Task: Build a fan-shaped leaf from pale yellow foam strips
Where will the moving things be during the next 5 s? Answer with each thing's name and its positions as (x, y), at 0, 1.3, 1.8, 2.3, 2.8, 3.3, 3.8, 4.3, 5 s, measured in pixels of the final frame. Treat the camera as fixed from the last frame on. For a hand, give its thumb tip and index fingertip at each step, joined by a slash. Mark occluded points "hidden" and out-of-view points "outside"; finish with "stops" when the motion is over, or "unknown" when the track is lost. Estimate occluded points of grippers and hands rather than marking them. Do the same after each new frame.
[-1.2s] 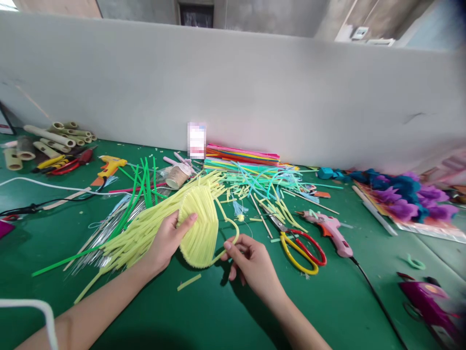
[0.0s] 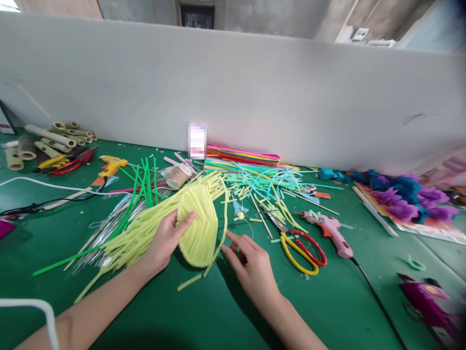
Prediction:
pale yellow fan-shaped leaf: (198, 227) (199, 234) (199, 239) (201, 242) (202, 246) (199, 255) (197, 270) (184, 296) (180, 302)
pale yellow fuzzy strip: (224, 233) (228, 245) (228, 250) (226, 253) (220, 258) (214, 272) (209, 296) (207, 307) (203, 312)
left hand: (195, 214)/(197, 206) (199, 218)/(202, 211) (199, 219)/(204, 214) (202, 224)/(208, 217) (206, 225)/(210, 223) (206, 228)/(205, 229) (210, 245)/(213, 243) (216, 264)/(217, 245) (219, 269)/(213, 258)
right hand: (226, 247)/(224, 231) (243, 235)/(237, 232) (238, 240)/(233, 240) (236, 244)/(230, 244) (231, 246)/(226, 247) (245, 232)/(247, 236) (235, 243)/(235, 247) (218, 258)/(225, 256) (214, 258)/(215, 254)

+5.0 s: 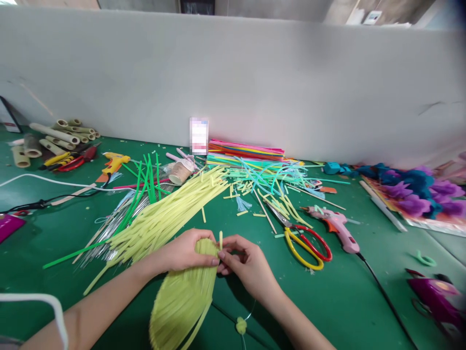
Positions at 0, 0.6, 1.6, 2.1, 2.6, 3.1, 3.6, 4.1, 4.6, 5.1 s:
pale yellow fan-shaped leaf: (185, 295) (186, 293) (184, 295) (184, 296) (184, 296) (186, 291) (186, 291) (192, 248) (197, 232) (204, 215)
pale yellow fuzzy strip: (208, 304) (208, 303) (209, 304) (210, 306) (210, 306) (210, 301) (210, 299) (218, 261) (223, 232) (233, 220)
left hand: (223, 264)/(217, 253) (223, 261)/(218, 252) (225, 268)/(217, 254) (222, 270)/(217, 255) (220, 270)/(218, 252) (214, 243)/(215, 240) (218, 243)/(214, 243) (192, 204)/(189, 205) (182, 198)/(184, 197) (214, 228)/(216, 214)
right hand: (217, 253)/(219, 248) (221, 247)/(217, 240) (224, 235)/(222, 257) (218, 243)/(219, 258) (215, 251)/(218, 257) (217, 252)/(218, 261) (218, 247)/(215, 258) (278, 217)/(283, 210) (227, 242)/(221, 241) (237, 233)/(229, 227)

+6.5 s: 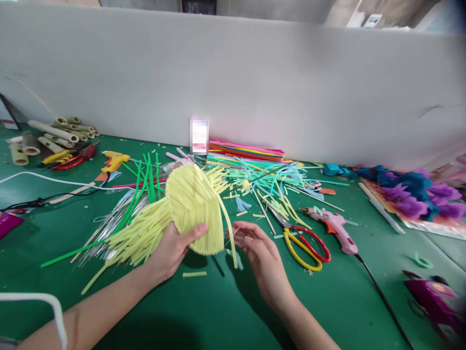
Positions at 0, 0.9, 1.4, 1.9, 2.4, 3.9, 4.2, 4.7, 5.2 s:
pale yellow fan-shaped leaf: (195, 209) (212, 232) (211, 232) (211, 231) (209, 227) (201, 212) (200, 213) (219, 215) (201, 210)
pale yellow fuzzy strip: (228, 222) (235, 247) (233, 245) (233, 245) (231, 242) (223, 226) (223, 226) (235, 223) (224, 222)
left hand: (207, 224)/(203, 203) (218, 243)/(221, 229) (217, 243)/(221, 228) (215, 241)/(219, 227) (215, 239)/(218, 224) (210, 225)/(209, 215) (210, 225)/(207, 209) (219, 246)/(223, 249) (217, 243)/(219, 231)
right hand: (243, 233)/(235, 225) (235, 238)/(232, 240) (233, 242)/(233, 244) (232, 244)/(233, 246) (229, 247)/(231, 249) (224, 249)/(216, 244) (223, 248)/(215, 245) (220, 249)/(217, 257) (220, 248)/(221, 255)

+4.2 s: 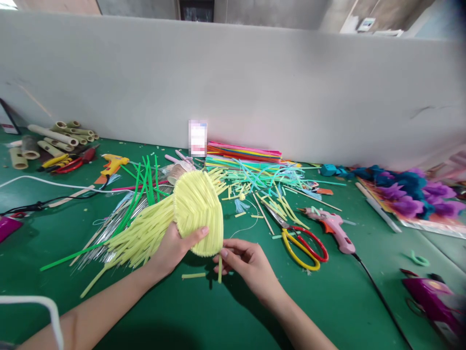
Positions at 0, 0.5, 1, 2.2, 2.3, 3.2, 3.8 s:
pale yellow fan-shaped leaf: (198, 214) (217, 216) (200, 211) (215, 237) (199, 213) (196, 208) (196, 210)
pale yellow fuzzy strip: (221, 227) (233, 224) (222, 223) (234, 232) (222, 222) (220, 216) (220, 217)
left hand: (208, 226)/(205, 210) (217, 247)/(221, 249) (216, 244)/(218, 231) (216, 250)/(223, 237) (215, 243)/(220, 236) (217, 243)/(219, 243) (218, 238)/(217, 243)
right hand: (221, 249)/(213, 245) (218, 250)/(215, 258) (218, 249)/(220, 256) (217, 253)/(218, 254) (215, 255)/(216, 252) stops

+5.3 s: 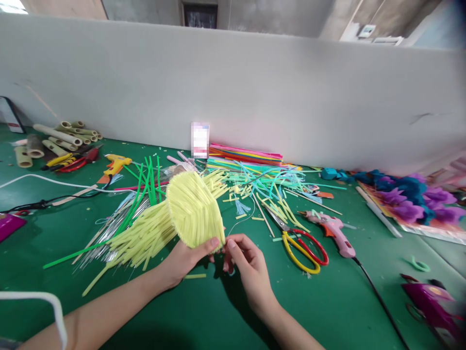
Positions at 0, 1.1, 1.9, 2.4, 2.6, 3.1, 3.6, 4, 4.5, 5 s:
pale yellow fan-shaped leaf: (195, 212) (203, 220) (212, 238) (206, 236) (208, 242) (207, 244) (206, 244) (206, 244) (206, 244) (201, 236)
pale yellow fuzzy strip: (220, 218) (225, 224) (226, 253) (215, 254) (215, 261) (214, 264) (214, 265) (214, 265) (213, 265) (207, 259)
left hand: (220, 239)/(224, 237) (214, 261)/(217, 257) (204, 223)/(204, 214) (202, 218)/(202, 215) (202, 220)/(201, 220) (206, 226)/(206, 220) (206, 227)/(206, 221) (206, 227)/(206, 221) (206, 226)/(207, 221) (200, 218)/(201, 213)
right hand: (230, 239)/(226, 247) (229, 241)/(222, 243) (237, 238)/(231, 243) (241, 253)/(235, 229) (235, 262)/(226, 232) (222, 259)/(222, 238) (223, 253)/(221, 241) (225, 252)/(222, 236) (232, 249)/(230, 236) (244, 238)/(234, 258)

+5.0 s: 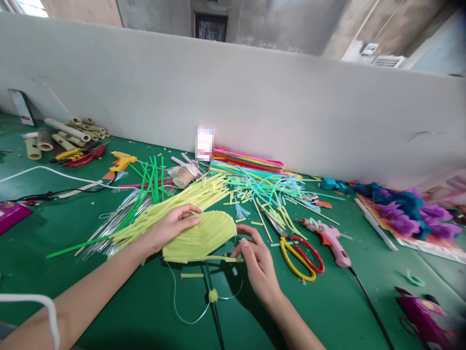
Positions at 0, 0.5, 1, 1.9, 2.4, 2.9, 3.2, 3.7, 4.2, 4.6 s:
pink hot glue gun: (329, 236) (329, 236) (324, 234) (345, 223) (275, 226) stops
right hand: (244, 240)/(233, 260) (259, 231)/(241, 241) (311, 226)/(333, 231) (328, 230)/(351, 236) (269, 238)/(281, 233) stops

